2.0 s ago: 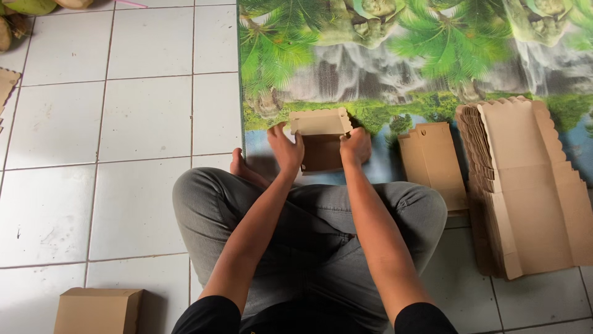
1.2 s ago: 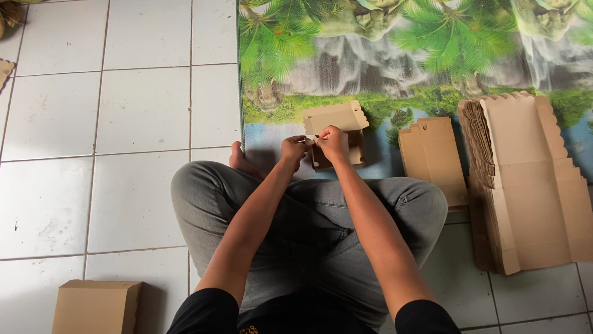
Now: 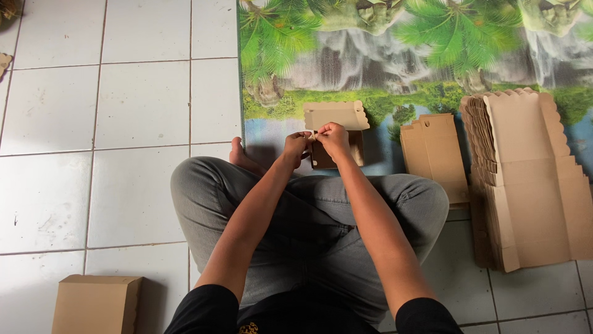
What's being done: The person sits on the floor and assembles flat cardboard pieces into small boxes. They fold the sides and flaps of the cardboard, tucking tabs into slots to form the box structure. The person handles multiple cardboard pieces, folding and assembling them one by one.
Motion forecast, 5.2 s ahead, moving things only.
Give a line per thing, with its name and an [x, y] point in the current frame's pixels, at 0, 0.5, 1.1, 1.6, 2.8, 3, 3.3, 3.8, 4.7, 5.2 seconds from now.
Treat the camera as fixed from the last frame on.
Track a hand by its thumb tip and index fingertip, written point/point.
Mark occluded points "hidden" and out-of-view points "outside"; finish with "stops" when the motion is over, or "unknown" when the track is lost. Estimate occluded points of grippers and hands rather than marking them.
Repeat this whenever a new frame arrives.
small brown cardboard box with scalloped lid: [335, 134] [335, 134] [335, 133] [333, 133] [328, 131] [329, 132] [328, 132] [318, 127] [301, 116] [300, 117]
left hand: [312, 141]/[311, 134] [309, 139]/[310, 135] [315, 143]/[311, 135] [321, 139]/[317, 137] [311, 136]/[309, 136] [311, 139]/[308, 137] [305, 139]/[304, 136] [306, 118]/[295, 116] [320, 140]/[324, 127] [317, 132]/[321, 130]
right hand: [317, 135]/[319, 133] [316, 138]/[316, 136] [316, 141]/[323, 140] [324, 144]/[328, 140] [322, 134]/[322, 136] [336, 124]/[338, 125] [347, 122]/[353, 123] [337, 116]/[344, 109] [319, 126]/[333, 125] [336, 115]/[336, 123]

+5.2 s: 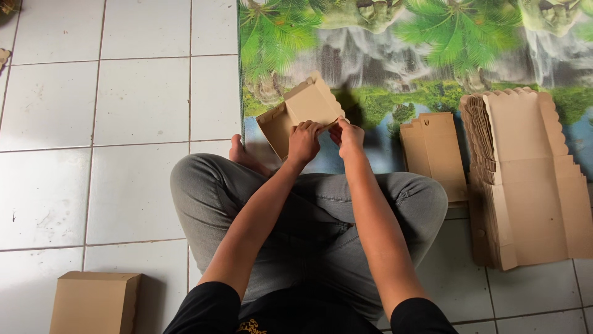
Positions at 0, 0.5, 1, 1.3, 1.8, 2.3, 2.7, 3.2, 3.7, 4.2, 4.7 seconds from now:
small brown cardboard box with scalloped lid: [300, 116] [303, 110] [294, 110] [290, 123] [280, 125] [277, 121] stops
left hand: [317, 131]/[322, 130] [319, 139]/[328, 139] [322, 136]/[325, 137] [327, 136]/[330, 138] [327, 126]/[318, 124] [304, 114]/[306, 116] [312, 115]/[310, 113] [312, 119]/[313, 119] [314, 122]/[316, 120] stops
right hand: [337, 114]/[337, 123] [337, 116]/[343, 123] [328, 115]/[327, 115] [328, 122]/[330, 113] [320, 128]/[326, 93] [315, 121]/[317, 112] [315, 125]/[316, 122] [317, 121]/[316, 121] stops

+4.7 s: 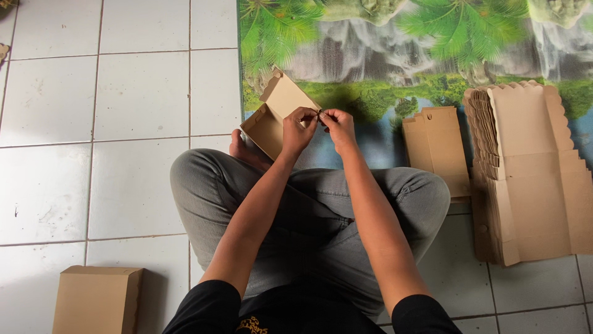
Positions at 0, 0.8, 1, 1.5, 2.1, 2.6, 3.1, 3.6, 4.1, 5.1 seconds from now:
small brown cardboard box with scalloped lid: [278, 113] [279, 114] [278, 113] [278, 112] [276, 112] [278, 112] [277, 112] [277, 113] [279, 114] [319, 92]
left hand: [316, 118]/[317, 116] [319, 114]/[317, 114] [314, 111]/[315, 113] [314, 111]/[314, 113] [312, 114]/[313, 112] [316, 112]/[314, 113] [315, 113]/[315, 114] [313, 115]/[312, 113] [314, 114]/[312, 109] [301, 124]/[305, 121]
right hand: [318, 113]/[319, 115] [319, 114]/[319, 115] [319, 113]/[319, 114] [318, 112]/[319, 113] [316, 113]/[318, 113] [318, 111]/[317, 112] [318, 112]/[318, 112] [314, 114]/[317, 112] [318, 111]/[318, 114] [340, 110]/[362, 102]

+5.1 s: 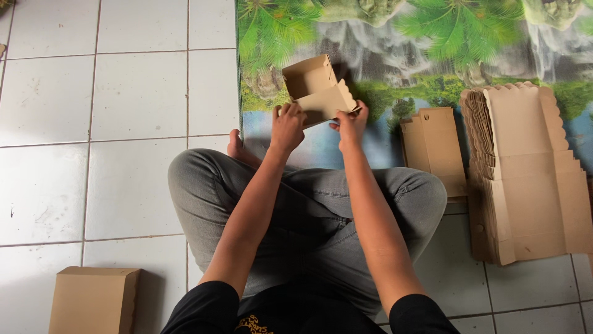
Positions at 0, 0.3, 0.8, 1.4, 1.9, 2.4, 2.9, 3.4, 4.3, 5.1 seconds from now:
small brown cardboard box with scalloped lid: [317, 92] [293, 100] [297, 100] [292, 99] stops
left hand: [299, 123]/[303, 120] [312, 134]/[313, 126] [320, 135]/[321, 134] [307, 131]/[310, 131] [305, 121]/[302, 117] [308, 124]/[303, 117] [308, 123]/[308, 119] [310, 125]/[309, 119] [311, 125]/[314, 120] [306, 122]/[308, 119]
right hand: [338, 110]/[359, 102] [320, 118]/[318, 122] [323, 123]/[327, 122] [316, 130]/[320, 124] [307, 125]/[318, 118] [313, 126]/[321, 119] stops

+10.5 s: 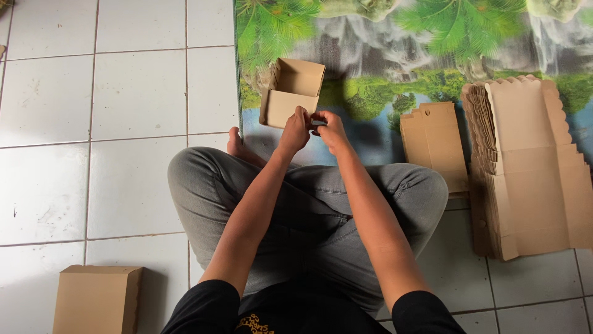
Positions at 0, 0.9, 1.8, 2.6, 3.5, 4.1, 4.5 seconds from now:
small brown cardboard box with scalloped lid: [293, 95] [295, 87] [281, 90] [288, 89] [308, 112] [305, 114] [302, 118]
left hand: [304, 126]/[306, 119] [306, 121]/[304, 122] [267, 92]/[240, 66] [274, 111]/[262, 103] [285, 99]/[285, 98] [277, 108]/[283, 100] [269, 82]/[278, 91]
right hand: [312, 125]/[310, 116] [331, 110]/[326, 107] [315, 127]/[326, 118] [313, 117]/[317, 119] [334, 106]/[334, 108] [330, 113]/[342, 106] [337, 105]/[334, 105]

